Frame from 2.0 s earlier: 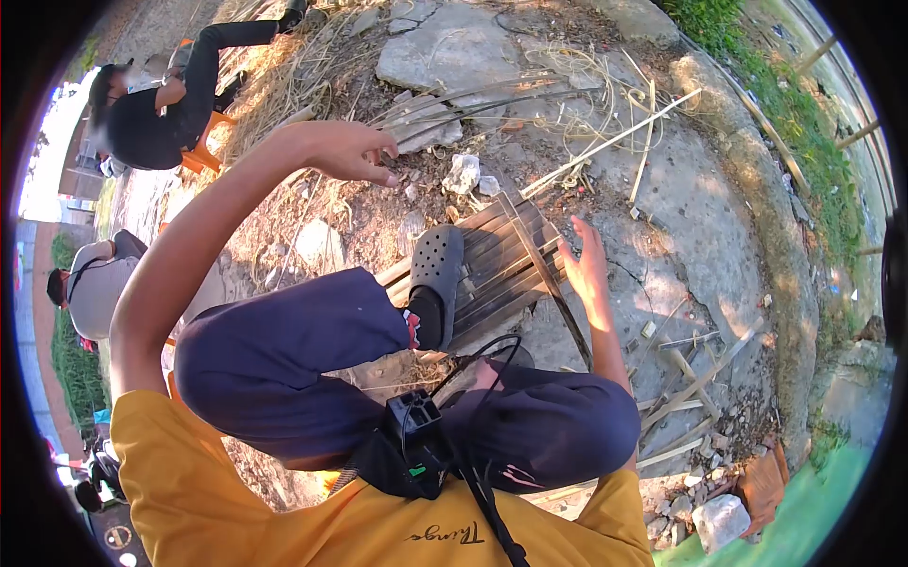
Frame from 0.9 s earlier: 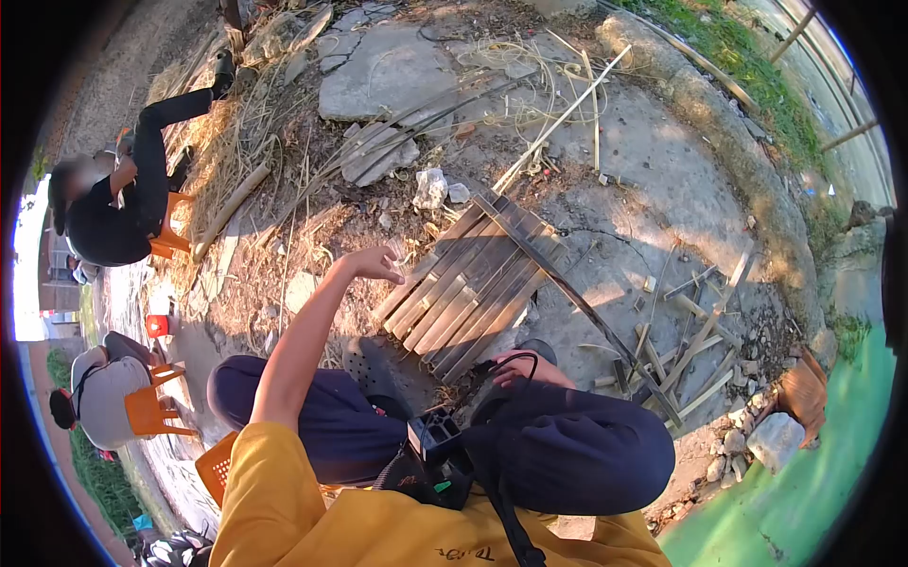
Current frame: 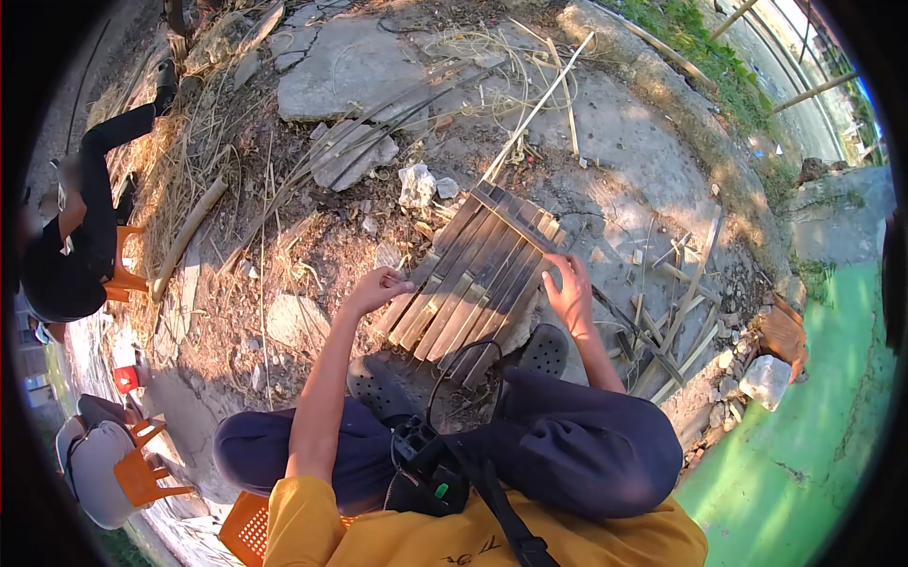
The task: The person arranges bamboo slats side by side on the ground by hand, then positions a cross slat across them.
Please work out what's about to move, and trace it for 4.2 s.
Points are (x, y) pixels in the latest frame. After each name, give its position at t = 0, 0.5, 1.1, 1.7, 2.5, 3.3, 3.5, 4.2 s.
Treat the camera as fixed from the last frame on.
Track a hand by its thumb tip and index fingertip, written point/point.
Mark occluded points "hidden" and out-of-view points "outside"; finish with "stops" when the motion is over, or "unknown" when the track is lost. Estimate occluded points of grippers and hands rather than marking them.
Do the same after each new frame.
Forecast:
left hand: (411, 284)/(400, 278) (413, 288)/(411, 266) (412, 287)/(420, 259) (425, 283)/(416, 258) (436, 279)/(402, 258) (424, 282)/(410, 266) (424, 282)/(410, 266) (434, 278)/(417, 263)
right hand: (546, 271)/(549, 253) (547, 256)/(549, 237) (549, 252)/(548, 235) (549, 239)/(557, 219) (528, 321)/(518, 327) (480, 369)/(474, 383) (476, 370)/(471, 383) (478, 312)/(472, 281)

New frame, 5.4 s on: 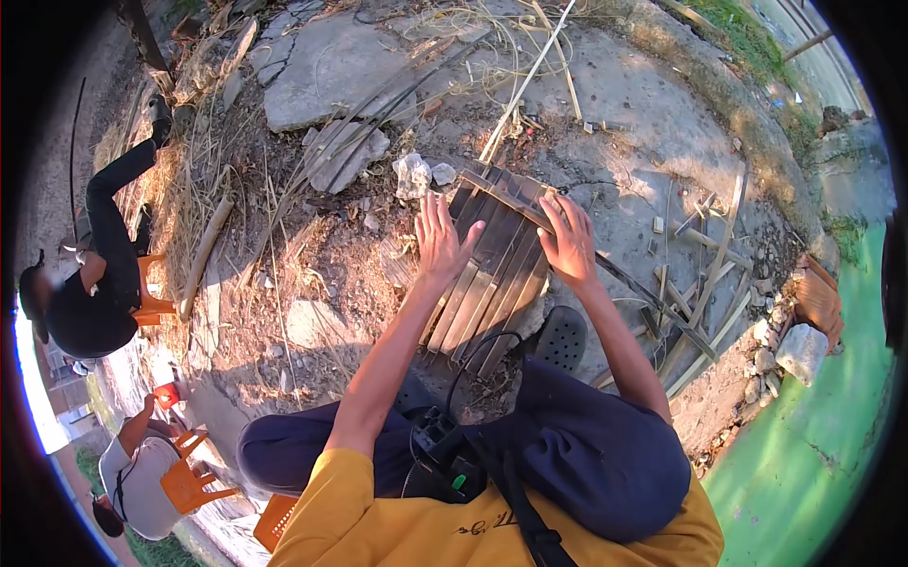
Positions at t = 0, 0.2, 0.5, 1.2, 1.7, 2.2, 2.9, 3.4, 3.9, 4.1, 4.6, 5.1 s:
left hand: (481, 219)/(439, 190) (500, 220)/(448, 192) (489, 215)/(449, 191) (485, 213)/(448, 191) (494, 220)/(454, 195) (505, 238)/(458, 203) (512, 287)/(467, 207) (514, 286)/(470, 206) (510, 276)/(472, 207) (514, 271)/(471, 207) (518, 274)/(453, 233) (514, 294)/(448, 237)
right hand: (544, 227)/(545, 193) (529, 234)/(532, 199) (492, 272)/(495, 230) (492, 272)/(495, 233) (494, 271)/(497, 233) (495, 268)/(496, 235) (506, 263)/(501, 229) (507, 272)/(503, 233) (515, 266)/(504, 235) (518, 265)/(505, 235) (516, 264)/(507, 236) (515, 255)/(508, 234)

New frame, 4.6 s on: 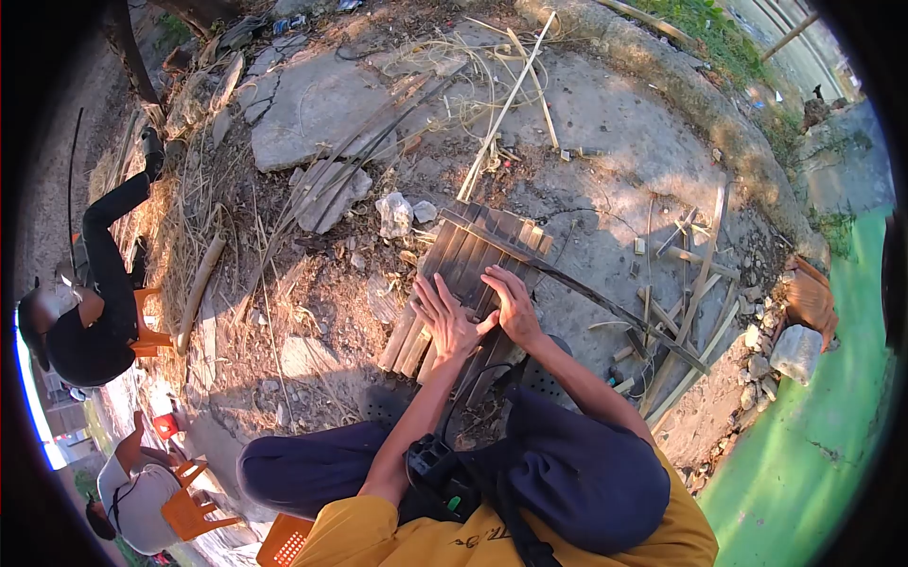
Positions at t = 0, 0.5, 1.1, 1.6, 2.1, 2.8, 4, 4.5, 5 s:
left hand: (499, 308)/(434, 271) (497, 326)/(430, 274) (494, 333)/(433, 276) (503, 332)/(432, 276) stops
right hand: (497, 297)/(486, 272) (495, 289)/(487, 270) (493, 290)/(485, 272) (551, 277)/(553, 246) (545, 266)/(533, 241) (540, 266)/(524, 246) stops

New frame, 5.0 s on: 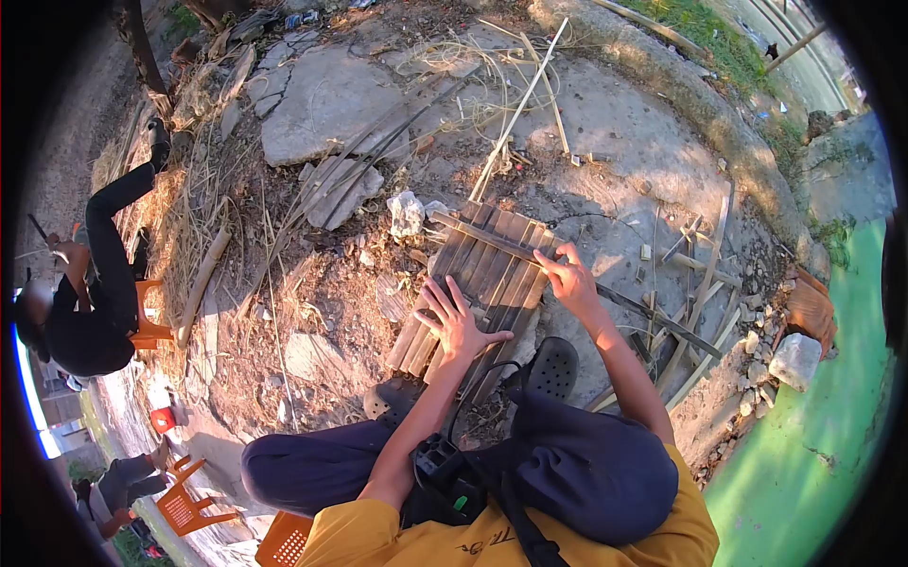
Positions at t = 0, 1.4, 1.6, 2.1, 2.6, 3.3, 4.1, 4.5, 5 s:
long dark bamboo slat: (570, 276) (571, 276) (571, 276) (571, 277) (569, 276) (568, 276) (568, 277) (568, 280) (557, 304)
right hand: (551, 268)/(536, 249) (552, 270)/(536, 250) (551, 270)/(535, 250) (550, 269)/(535, 250) (547, 269)/(534, 250) (546, 268)/(533, 250) (547, 269)/(534, 249) (545, 270)/(532, 250) (530, 295)/(518, 276)

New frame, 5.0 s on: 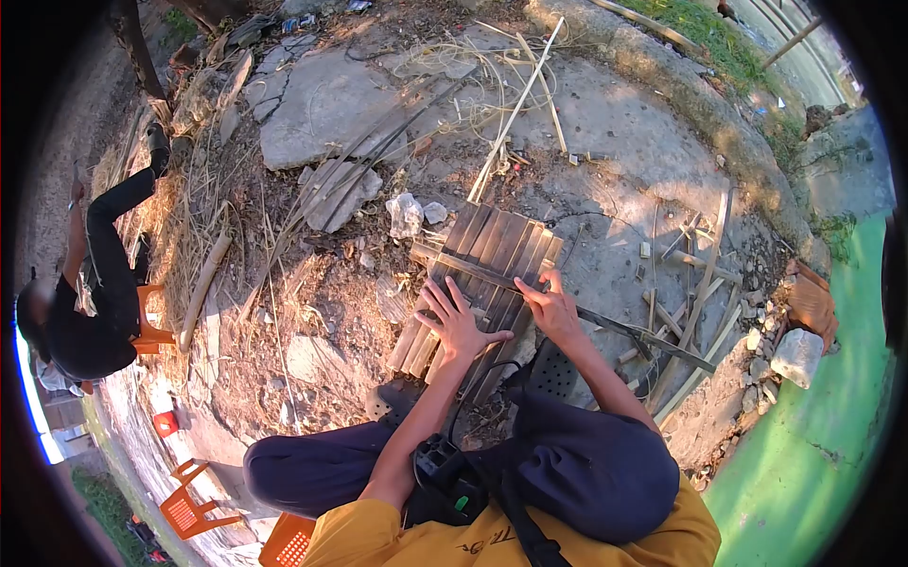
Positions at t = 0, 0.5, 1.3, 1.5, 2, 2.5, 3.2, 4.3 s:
long dark bamboo slat: (556, 303) (554, 307) (568, 273) stops
right hand: (529, 295)/(517, 276) (525, 301)/(514, 282) (548, 264)/(533, 244) (549, 261)/(534, 243) (545, 259)/(532, 243) (545, 261)/(535, 241) (548, 244)/(560, 215) (544, 282)/(545, 271)

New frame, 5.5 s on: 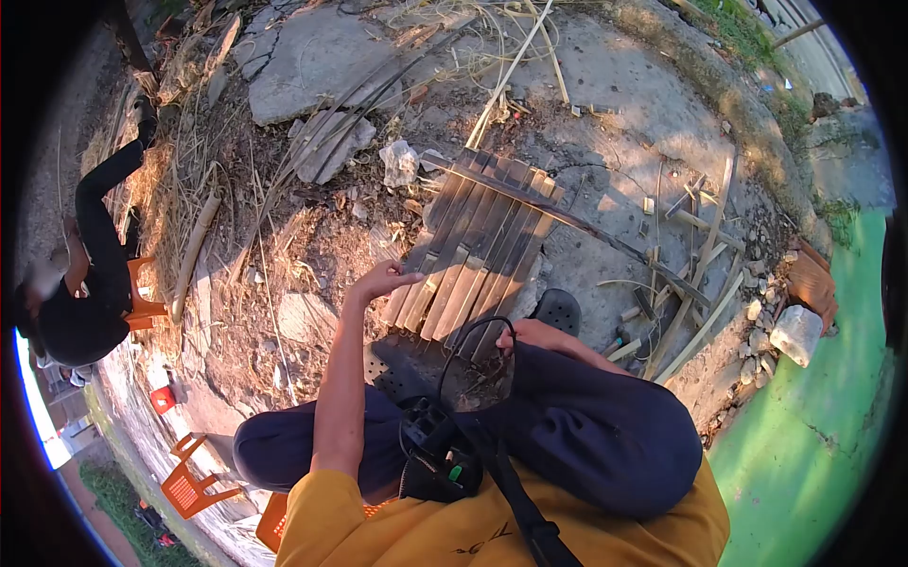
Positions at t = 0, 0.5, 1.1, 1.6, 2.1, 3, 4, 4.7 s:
left hand: (423, 274)/(404, 279) (417, 270)/(403, 283) (418, 293)/(393, 288) (412, 295)/(409, 289) (407, 309)/(412, 295) (420, 319)/(426, 302) (417, 317)/(427, 304) (417, 325)/(425, 310)
right hand: (497, 339)/(505, 342) (497, 341)/(496, 351) (473, 352)/(473, 359) (539, 327)/(543, 332) (493, 294)/(514, 298) (471, 345)/(470, 343) (466, 337)/(452, 343) (463, 337)/(447, 338)

